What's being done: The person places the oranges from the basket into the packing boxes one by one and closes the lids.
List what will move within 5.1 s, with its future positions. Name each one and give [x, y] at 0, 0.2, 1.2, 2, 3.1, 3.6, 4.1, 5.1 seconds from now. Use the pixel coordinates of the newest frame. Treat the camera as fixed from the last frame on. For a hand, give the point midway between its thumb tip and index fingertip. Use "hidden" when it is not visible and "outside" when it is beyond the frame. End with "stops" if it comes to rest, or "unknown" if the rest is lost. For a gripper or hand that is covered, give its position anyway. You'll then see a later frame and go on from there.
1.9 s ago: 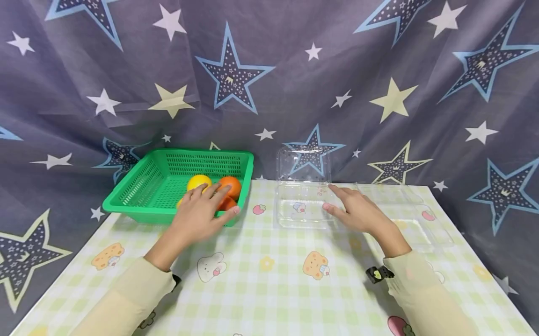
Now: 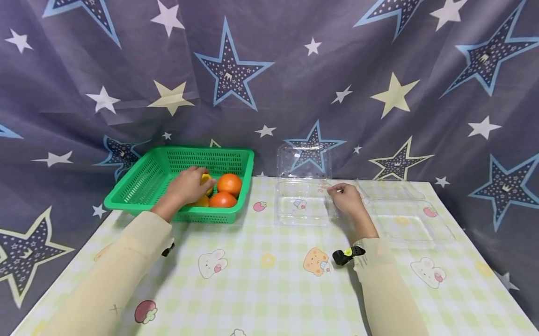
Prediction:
yellow citrus fruit: [203, 182] [203, 183] [204, 182] [206, 178] [234, 157] [258, 161] [278, 173] [293, 196]
left hand: [206, 177] [204, 177] [205, 179] [207, 178] [236, 160] [261, 167] [282, 178] [296, 199]

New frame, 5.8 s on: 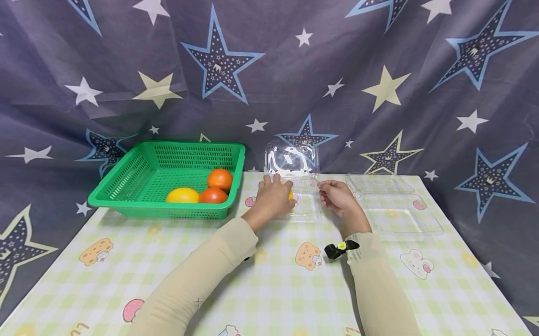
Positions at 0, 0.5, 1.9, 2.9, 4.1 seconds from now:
orange: [220, 180] [220, 180] [220, 180] [226, 179] [221, 154]
left hand: [287, 193] [285, 187] [214, 168] [226, 176] [223, 155]

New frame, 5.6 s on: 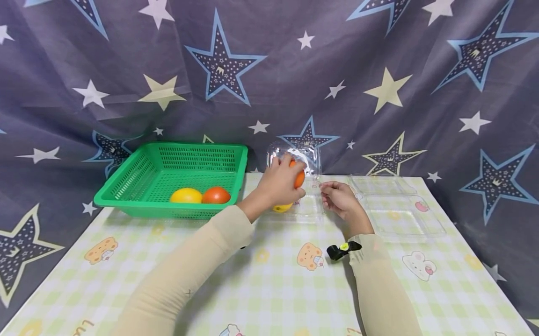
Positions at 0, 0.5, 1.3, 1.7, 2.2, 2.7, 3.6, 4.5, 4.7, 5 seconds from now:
orange: [295, 175] [311, 188] [313, 196] [314, 199] [312, 200] stops
left hand: [297, 178] [310, 188] [314, 196] [315, 198] [312, 196] [295, 175] [262, 162] [262, 152] [264, 149] [263, 146]

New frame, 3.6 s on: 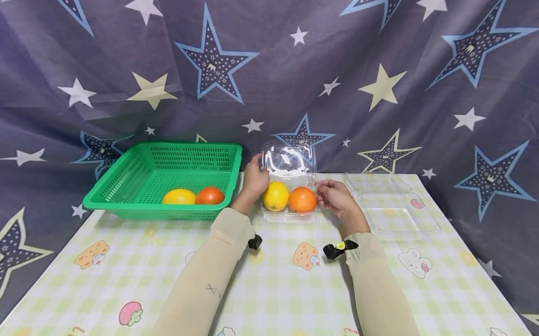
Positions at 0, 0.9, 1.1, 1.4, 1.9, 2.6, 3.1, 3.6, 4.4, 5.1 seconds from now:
left hand: [256, 161] [256, 151] [258, 148] [257, 145] [259, 149] [262, 168] [262, 190] [262, 204] [261, 213] [260, 209]
right hand: [309, 185] [309, 185] [309, 185] [309, 185] [309, 185] [309, 186] [313, 186] [317, 183] [319, 176] [309, 195]

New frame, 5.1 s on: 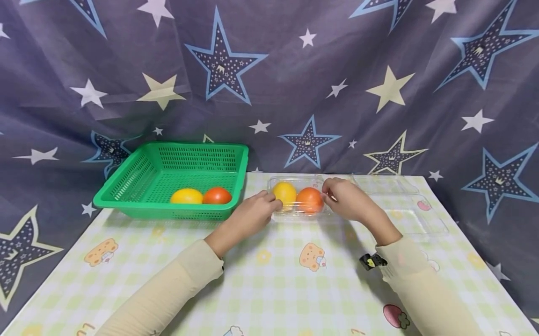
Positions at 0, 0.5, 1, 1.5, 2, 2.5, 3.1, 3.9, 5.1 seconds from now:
right hand: [315, 196] [314, 210] [314, 216] [316, 214] [316, 214] [317, 214] [318, 210] [319, 209] [307, 207]

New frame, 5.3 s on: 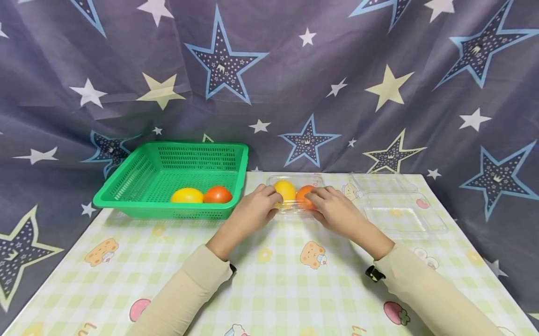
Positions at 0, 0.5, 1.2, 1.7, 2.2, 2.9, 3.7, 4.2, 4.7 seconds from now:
yellow citrus fruit: [284, 193] [284, 192] [283, 182] [282, 176] stops
orange: [307, 197] [305, 195] [303, 186] [303, 179] [302, 176] [302, 175] [302, 176] stops
clear plastic clamshell box: [296, 196] [296, 195] [294, 185] [293, 179] stops
left hand: [273, 207] [278, 206] [275, 193] [275, 186] [275, 182] [275, 181] [269, 190] [269, 186] [268, 185]
right hand: [301, 204] [299, 203] [294, 192] [293, 187] [293, 183] [291, 183] [292, 183] [291, 183] [307, 181]

